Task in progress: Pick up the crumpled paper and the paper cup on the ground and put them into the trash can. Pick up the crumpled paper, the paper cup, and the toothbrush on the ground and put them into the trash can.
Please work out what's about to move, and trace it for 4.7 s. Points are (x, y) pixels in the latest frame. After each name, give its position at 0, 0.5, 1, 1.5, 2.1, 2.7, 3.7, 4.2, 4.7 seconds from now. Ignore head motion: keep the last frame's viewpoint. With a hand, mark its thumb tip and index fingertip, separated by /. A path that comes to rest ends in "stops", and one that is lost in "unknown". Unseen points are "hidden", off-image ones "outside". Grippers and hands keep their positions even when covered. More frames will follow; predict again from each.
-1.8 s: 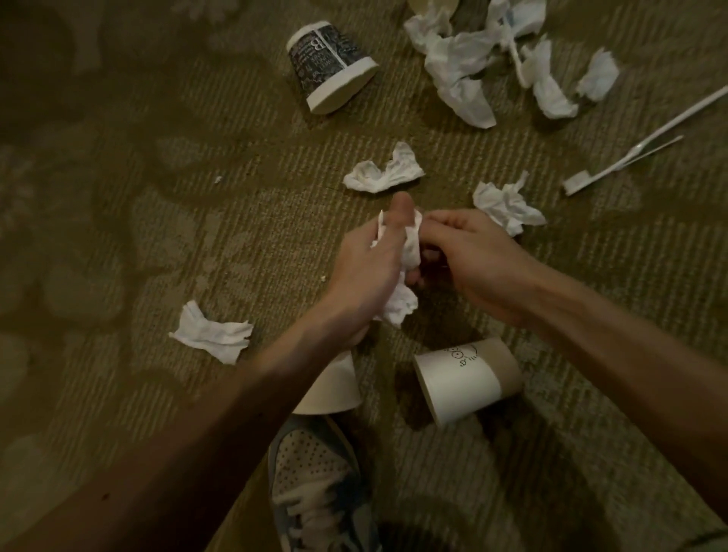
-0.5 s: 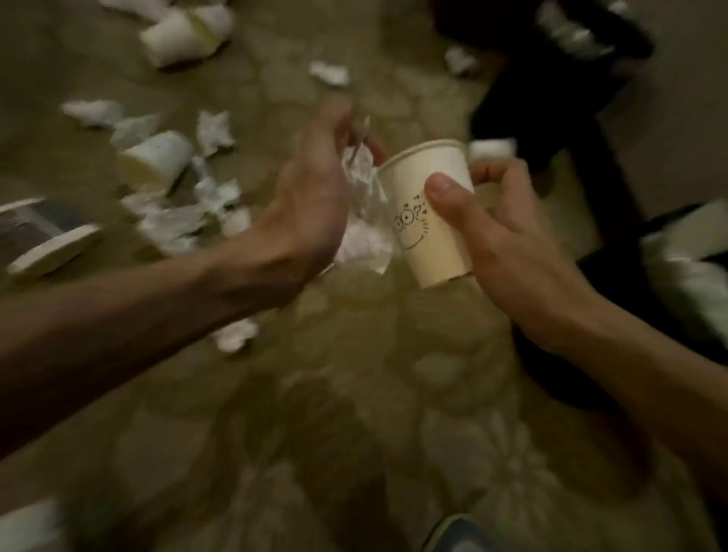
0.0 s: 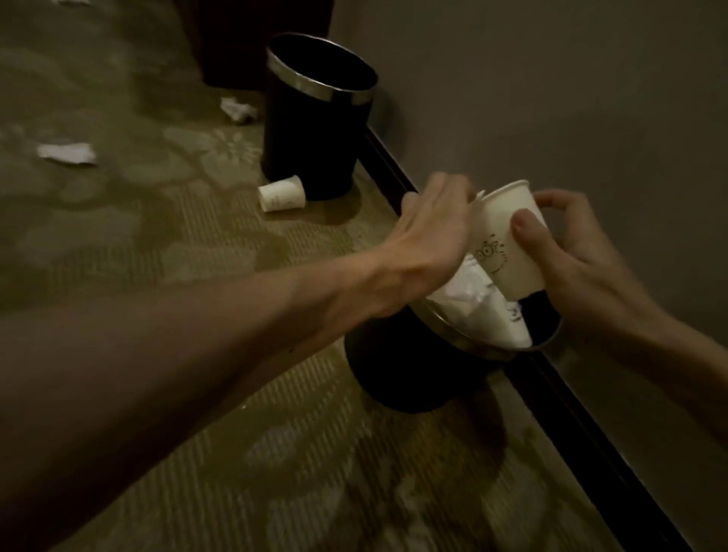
bunch of crumpled white paper: (461, 285) (447, 310) (446, 274) stops
paper cup with cartoon face: (508, 241) (502, 269) (511, 269) stops
white toothbrush: (80, 397) (80, 397) (80, 397) (80, 397) (80, 397) (75, 398) outside outside outside
left hand: (455, 182)/(481, 211) (474, 257)/(462, 253) (487, 223)/(474, 225) (200, 415)/(142, 416) (7, 524)/outside outside outside outside outside
right hand: (523, 208)/(523, 191) (500, 264)/(509, 245) (536, 260)/(534, 256) (240, 444)/(261, 438) (57, 482)/(52, 463) (60, 427)/(45, 406) outside outside outside

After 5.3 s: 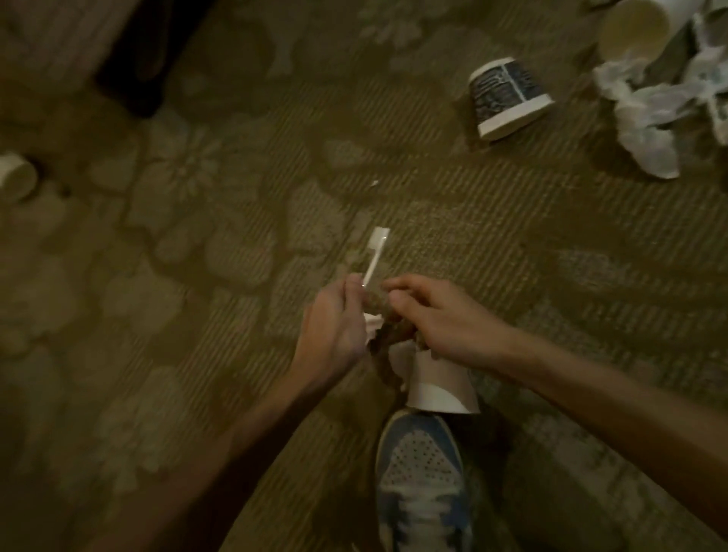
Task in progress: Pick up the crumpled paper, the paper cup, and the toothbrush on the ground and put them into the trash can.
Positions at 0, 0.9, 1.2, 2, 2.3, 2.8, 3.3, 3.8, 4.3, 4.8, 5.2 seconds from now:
white toothbrush: (370, 270) (347, 284) (339, 289) (369, 321) (377, 300) outside hidden hidden hidden hidden hidden
flat crumpled paper: (372, 326) (358, 322) (367, 321) (387, 336) (393, 323) outside hidden hidden hidden hidden hidden
small crumpled paper: (400, 359) (386, 370) (376, 371) hidden hidden hidden hidden hidden hidden hidden hidden
smiley paper cup: (441, 384) (441, 384) (441, 384) (441, 396) (463, 321) outside hidden hidden hidden hidden hidden
left hand: (353, 270)/(370, 305) (354, 291)/(348, 307) (354, 286)/(362, 318) (401, 321)/(408, 322) (399, 275)/(411, 303) outside unknown
right hand: (387, 288)/(371, 288) (386, 364)/(395, 340) (377, 358)/(382, 352) (480, 399)/(404, 359) (478, 356)/(462, 302) outside unknown

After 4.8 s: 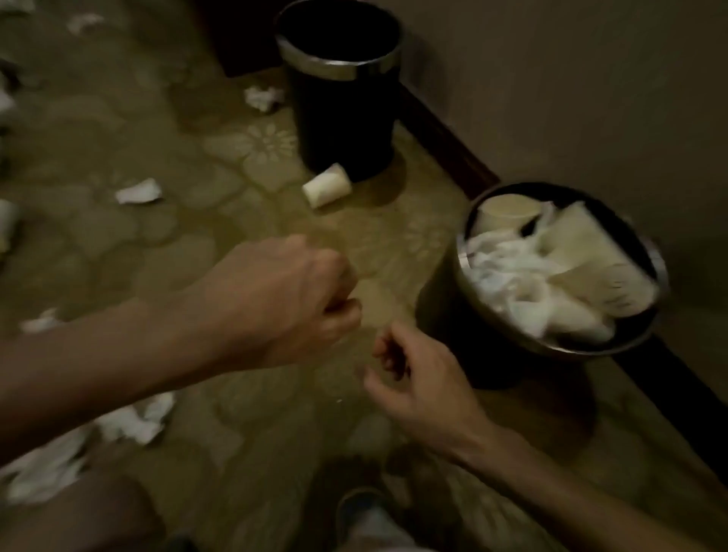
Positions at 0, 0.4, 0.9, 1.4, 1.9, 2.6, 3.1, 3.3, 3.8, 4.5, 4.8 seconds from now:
white and grey toothbrush: (72, 400) (72, 400) (72, 400) (72, 400) (72, 400) (72, 400) (72, 400) (72, 400) (72, 400) (83, 403) (112, 402)
crumpled paper scrap: (81, 397) (81, 397) (81, 397) (81, 397) (81, 397) (81, 397) (81, 397) (81, 397) (81, 397) (76, 406) (98, 409)
long crumpled paper: (122, 423) (122, 423) (122, 423) (128, 401) (98, 460) hidden hidden hidden hidden hidden hidden
large crumpled paper: (43, 469) (43, 469) (43, 469) (43, 469) (43, 469) (43, 469) (42, 465) (39, 475) (22, 492) (17, 494) (43, 494)
left hand: (365, 303)/(312, 314) (100, 472)/(74, 500) (89, 430)/(86, 414) (82, 428)/(92, 423) (37, 449)/(80, 406) outside (2, 462)/(36, 464) (9, 463)/(47, 464) (32, 464)/(15, 479) outside/(22, 477) (20, 439)/(39, 478)
right hand: (358, 369)/(378, 364) (152, 432)/(155, 423) (146, 409)/(147, 394) (143, 419)/(143, 413) (87, 458)/(97, 453) (28, 488)/(18, 498) (35, 446)/(21, 491) (61, 433)/(44, 480) (42, 473)/(30, 489) (89, 399)/(92, 392) (109, 409)/(121, 398)

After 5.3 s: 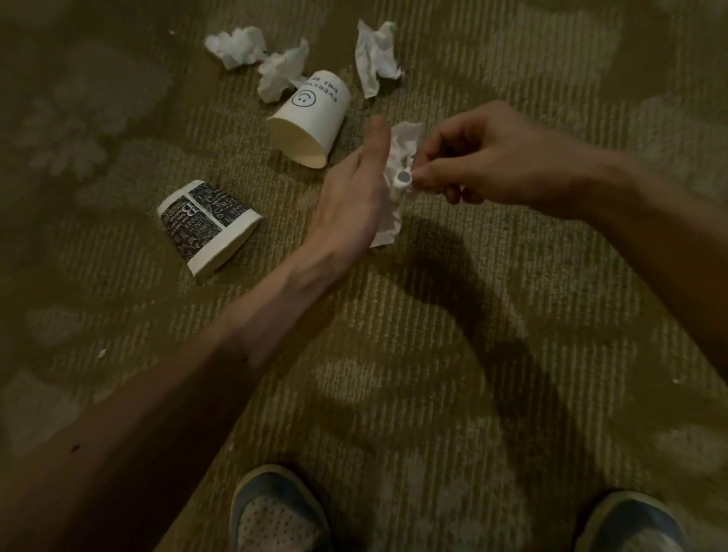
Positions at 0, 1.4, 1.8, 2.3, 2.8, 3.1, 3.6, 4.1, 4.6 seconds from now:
smiley paper cup: (309, 118) (309, 118) (309, 118) (309, 118) (309, 118) (309, 118) (288, 111) outside hidden
white and grey toothbrush: (404, 178) (376, 181) (326, 128) (294, 124) (268, 122) (263, 119) (266, 122) outside hidden
crumpled paper scrap: (404, 146) (378, 199) (334, 147) (302, 137) hidden hidden hidden hidden hidden
large crumpled paper: (387, 225) (377, 220) (328, 173) (293, 162) (268, 149) (253, 141) hidden hidden hidden
crumpled white tissue: (378, 55) (378, 55) (373, 57) (369, 65) (216, 57) (214, 87) (240, 100) outside hidden
left hand: (379, 116)/(417, 157) (359, 155)/(372, 155) (316, 111)/(337, 115) (287, 105)/(309, 109) (200, 36)/(270, 69) (216, 71)/(261, 91) (243, 88)/(263, 113) outside unknown
right hand: (413, 180)/(415, 187) (367, 146)/(385, 118) (368, 71)/(361, 29) (363, 63)/(363, 44) (222, 67)/(224, 69) (235, 49)/(215, 67) (278, 115)/(330, 88) outside unknown

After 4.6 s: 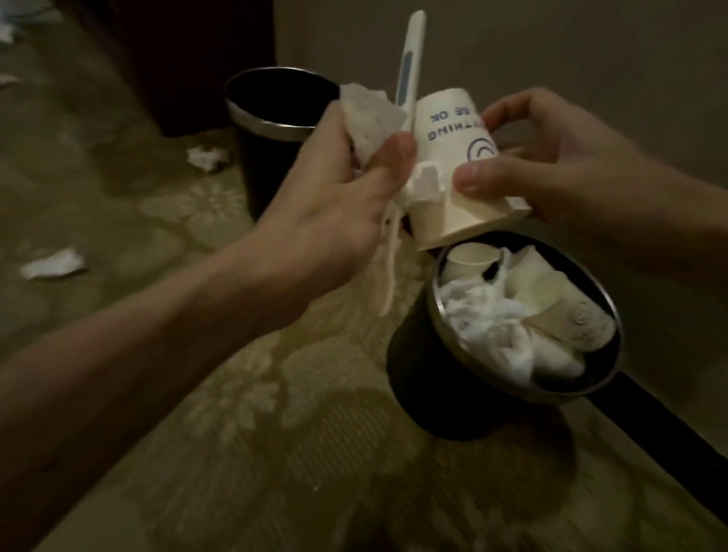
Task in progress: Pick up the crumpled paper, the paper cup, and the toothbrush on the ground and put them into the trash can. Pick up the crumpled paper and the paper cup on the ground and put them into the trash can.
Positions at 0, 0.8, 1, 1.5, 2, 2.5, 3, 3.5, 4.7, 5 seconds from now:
smiley paper cup: (461, 168) (577, 265) (597, 306) (542, 350) (543, 342) stops
white and grey toothbrush: (402, 159) (457, 230) (467, 242) (486, 267) (486, 267) hidden hidden hidden hidden hidden
crumpled white tissue: (371, 123) (522, 257) (522, 257) (522, 257) (522, 257) hidden hidden hidden hidden hidden
left hand: (400, 128)/(407, 117) (549, 279)/(524, 204) (587, 272)/(564, 212) (520, 341)/(515, 312) (337, 278)/(275, 287) outside outside outside outside outside
right hand: (475, 189)/(463, 131) (592, 254)/(577, 234) (611, 311)/(600, 270) (546, 349)/(529, 325) (282, 397)/(306, 389) outside outside outside outside (36, 256)/(63, 263)

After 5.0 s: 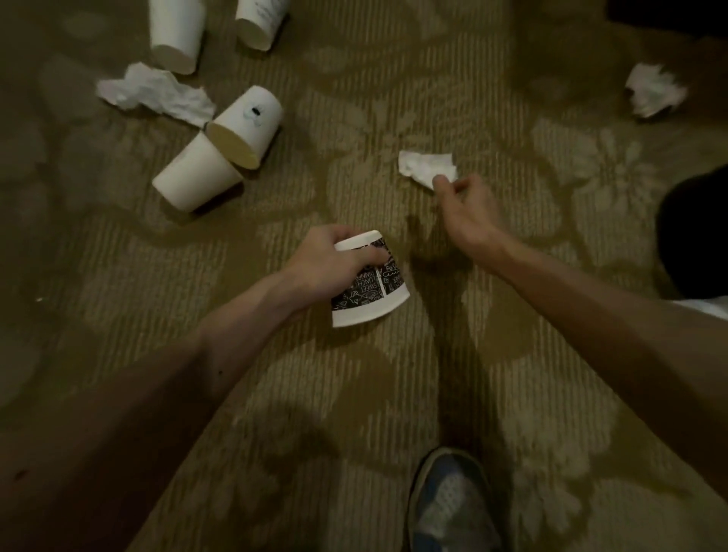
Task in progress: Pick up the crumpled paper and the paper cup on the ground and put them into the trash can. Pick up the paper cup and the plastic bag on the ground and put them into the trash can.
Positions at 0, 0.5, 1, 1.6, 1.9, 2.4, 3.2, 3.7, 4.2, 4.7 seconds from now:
black patterned paper cup: (367, 280) (386, 220) (448, 190) (609, 277) (617, 283) outside outside outside hidden hidden
folded white tissue: (427, 167) (422, 168) (491, 166) hidden hidden hidden hidden hidden hidden hidden
smiley paper cup: (703, 307) (703, 307) (703, 307) (703, 307) (700, 316) outside outside outside outside outside
left hand: (386, 254)/(380, 252) (409, 200)/(394, 200) (475, 179)/(465, 175) (659, 277)/(639, 269) (668, 283)/(644, 276) outside outside outside unknown
right hand: (439, 173)/(443, 185) (411, 173)/(430, 161) (477, 169)/(481, 171) outside/(712, 356) (700, 283)/(680, 323) outside outside outside unknown

